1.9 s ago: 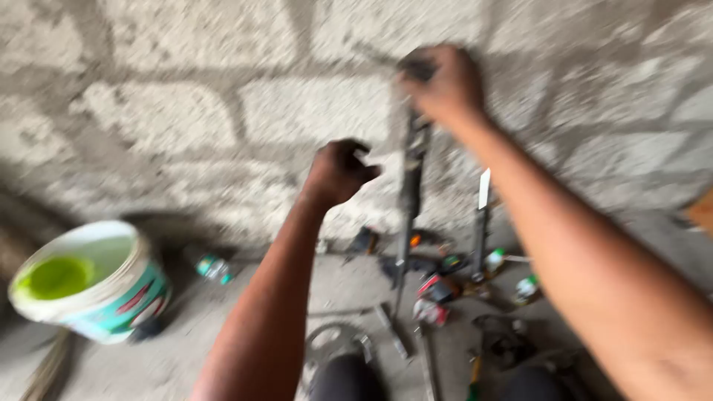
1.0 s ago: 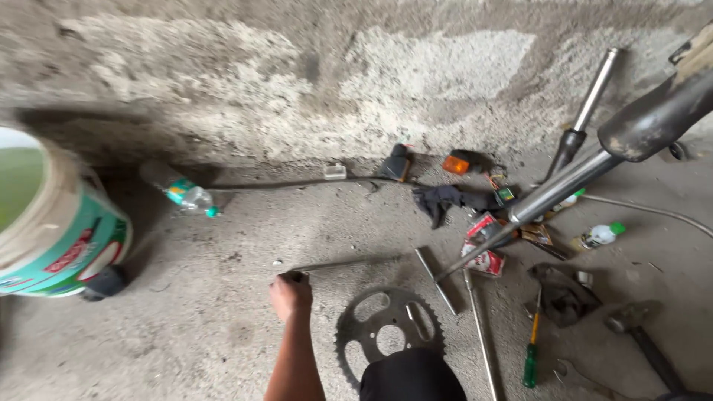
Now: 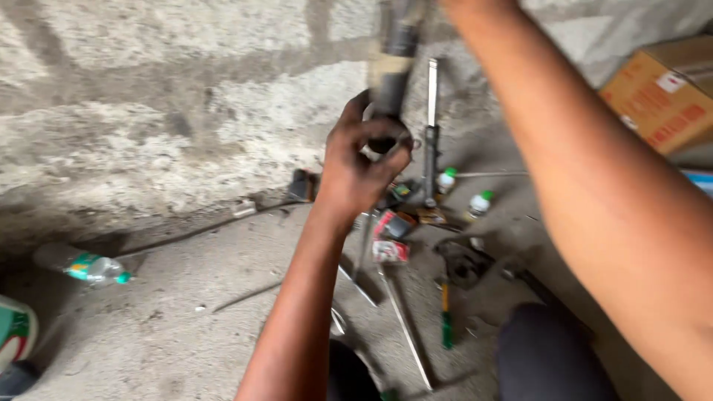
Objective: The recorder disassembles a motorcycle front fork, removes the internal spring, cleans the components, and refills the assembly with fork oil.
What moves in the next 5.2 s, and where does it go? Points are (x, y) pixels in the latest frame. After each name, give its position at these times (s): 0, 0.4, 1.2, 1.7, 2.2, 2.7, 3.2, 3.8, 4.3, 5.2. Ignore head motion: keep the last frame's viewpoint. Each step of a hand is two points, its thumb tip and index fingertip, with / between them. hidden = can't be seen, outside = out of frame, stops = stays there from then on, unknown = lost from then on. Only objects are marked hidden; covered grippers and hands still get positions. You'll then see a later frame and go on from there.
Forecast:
dark fork leg with tan worn patches: (390, 84) (391, 90) (398, 72) (373, 80) (353, 85) (357, 91) (355, 91) (352, 95) (352, 107) (371, 130)
long L-shaped hex key: hidden hidden (430, 295) (446, 219) (422, 150) (421, 153) (423, 157) (423, 157) (424, 162) outside
small metal bolt: (410, 144) (420, 143) (429, 135) (408, 134) (394, 145) (394, 144) (398, 145) (395, 156) (400, 151) outside
left hand: (402, 146)/(398, 133) (421, 153)/(419, 138) (429, 147)/(428, 130) (406, 146)/(405, 130) (391, 138)/(382, 134) (398, 143)/(374, 129) (396, 141)/(387, 138) (389, 146)/(386, 142) (385, 151)/(375, 160) outside
right hand: (426, 36)/(424, 28) (482, 93)/(469, 88) (451, 302)/(454, 304) (431, 232)/(435, 243) (404, 159)/(400, 171) (401, 143)/(392, 146) (407, 152)/(401, 152) (403, 149)/(396, 150) (410, 153)/(397, 156) outside

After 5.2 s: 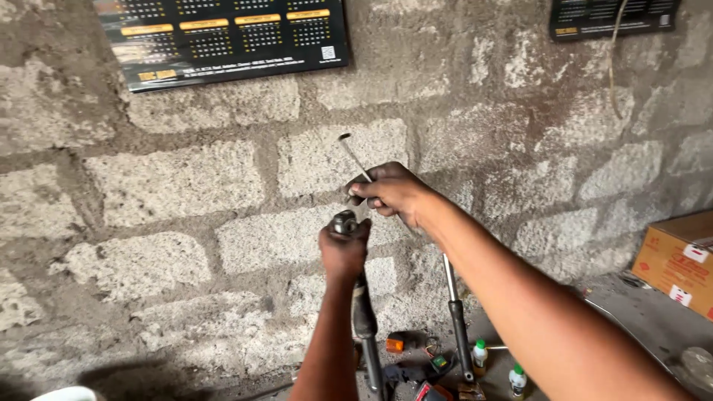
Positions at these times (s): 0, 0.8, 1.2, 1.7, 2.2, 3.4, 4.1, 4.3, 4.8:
long L-shaped hex key: (373, 180) (356, 200) (374, 130) (349, 162) (342, 167) (352, 163) (345, 164) (350, 162) (352, 159)
small metal bolt: (350, 199) (347, 215) hidden hidden hidden hidden hidden hidden hidden
left hand: (366, 223)/(346, 222) (373, 231)/(367, 234) (380, 235)/(366, 241) (383, 240)/(369, 247) (382, 239)/(367, 242) (384, 233)/(371, 237) (382, 232)/(364, 229) (385, 234)/(371, 235) (386, 230)/(372, 231)
right hand: (353, 189)/(355, 193) (346, 212)/(348, 210) (363, 119)/(352, 122) (338, 161)/(331, 164) (337, 181)/(334, 178) (343, 179)/(344, 175) (339, 184)/(341, 169) (346, 185)/(354, 159) (345, 182)/(353, 161)

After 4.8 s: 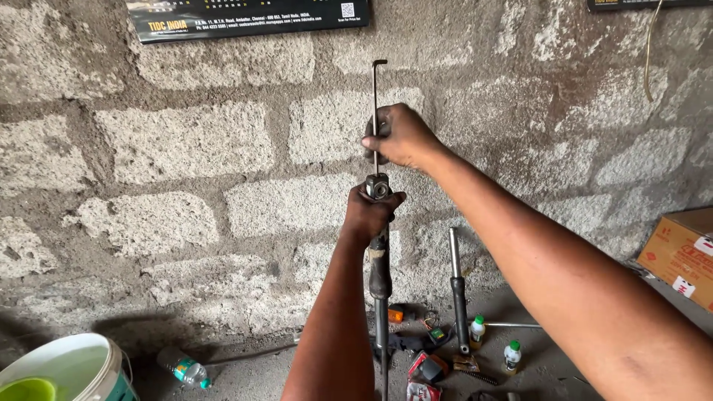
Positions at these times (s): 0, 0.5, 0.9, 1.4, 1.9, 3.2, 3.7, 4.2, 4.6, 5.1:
right hand: (367, 144)/(377, 121) (366, 141)/(360, 141) (363, 133)/(363, 129) (383, 49)/(355, 75) (362, 58)/(373, 62) (350, 73)/(346, 78) (365, 69)/(361, 63) (345, 72)/(345, 65) (353, 63)/(358, 62) (377, 71)/(370, 64)

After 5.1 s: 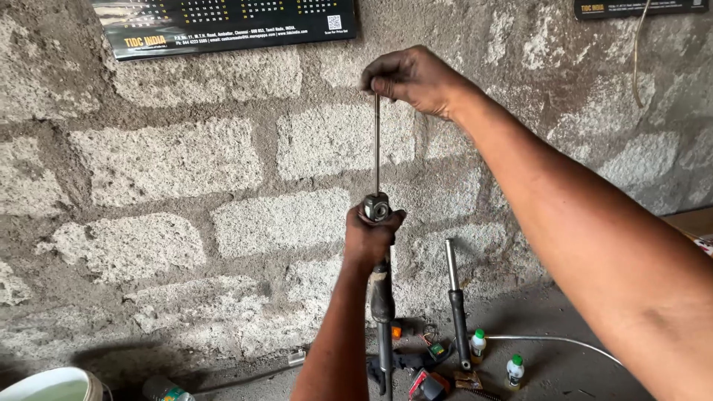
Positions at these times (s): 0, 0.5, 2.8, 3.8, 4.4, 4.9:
dark fork leg with tan worn patches: (381, 284) (378, 288) (351, 276) (373, 285) (374, 287) (386, 291)
long L-shaped hex key: (377, 136) (370, 139) (320, 119) (343, 140) (343, 140) (365, 153)
chrome T-handle socket wrench: hidden hidden (458, 370) (497, 154) (482, 142) (487, 105)
left hand: (404, 216)/(391, 212) (395, 212)/(383, 203) (333, 159)/(338, 183) (366, 170)/(359, 192) (367, 171)/(361, 192) (409, 215)/(400, 217)
right hand: (370, 92)/(363, 85) (362, 88)/(368, 95) (466, 375)/(466, 377) (572, 198)/(558, 202) (572, 179)/(560, 190) (593, 113)/(578, 125)

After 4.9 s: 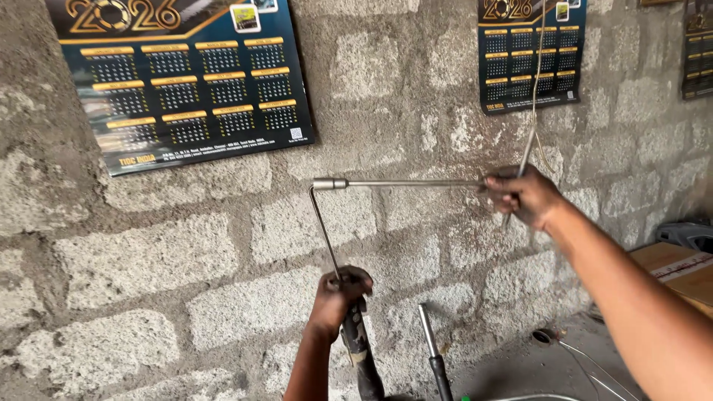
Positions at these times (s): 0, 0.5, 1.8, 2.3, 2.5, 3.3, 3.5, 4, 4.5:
dark fork leg with tan worn patches: (359, 354) (376, 342) (348, 347) (348, 344) (349, 348) (360, 354) (358, 348) (354, 353) (351, 345)
long L-shaped hex key: (325, 232) (352, 203) (315, 221) (319, 214) (316, 217) (323, 227) (311, 224) (304, 231) (303, 227)
chrome T-handle socket wrench: (414, 183) (418, 233) (433, 138) (426, 170) (428, 174) (410, 177) (401, 175) (383, 170) (384, 171)
left hand: (369, 280)/(363, 282) (360, 262)/(352, 268) (335, 242)/(338, 275) (322, 242)/(332, 276) (319, 244)/(330, 277) (353, 245)/(350, 273) (342, 242)/(339, 271) (345, 253)/(330, 270) (335, 251)/(334, 269)
right hand: (489, 181)/(482, 190) (420, 249)/(425, 246) (503, 148)/(503, 152) (497, 164)/(498, 167) (499, 169)/(499, 172) (475, 171)/(478, 173) (470, 167)/(471, 168) (444, 156)/(444, 155) (448, 157)/(453, 159)

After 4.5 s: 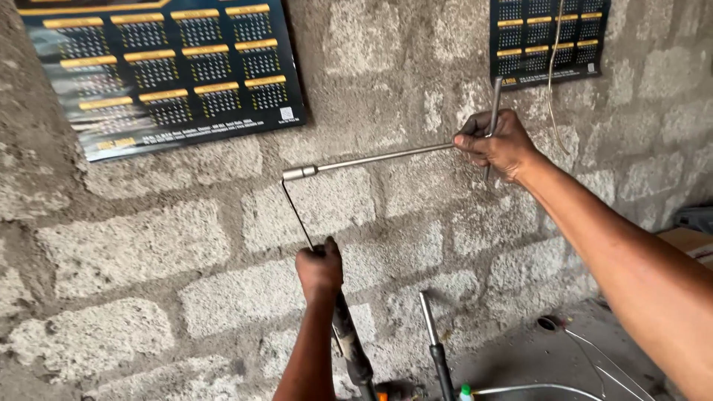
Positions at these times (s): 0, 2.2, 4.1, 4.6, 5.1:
dark fork leg with tan worn patches: (348, 338) (352, 333) (299, 249) hidden hidden
long pointed T-handle rod: hidden outside outside (346, 398) (327, 399)
long L-shaped hex key: (297, 215) (321, 199) hidden hidden hidden
left hand: (332, 240)/(331, 258) (347, 236)/(344, 255) (287, 140)/(267, 147) unknown
right hand: (456, 140)/(462, 143) (402, 303)/(405, 303) outside (353, 390)/(359, 390) outside

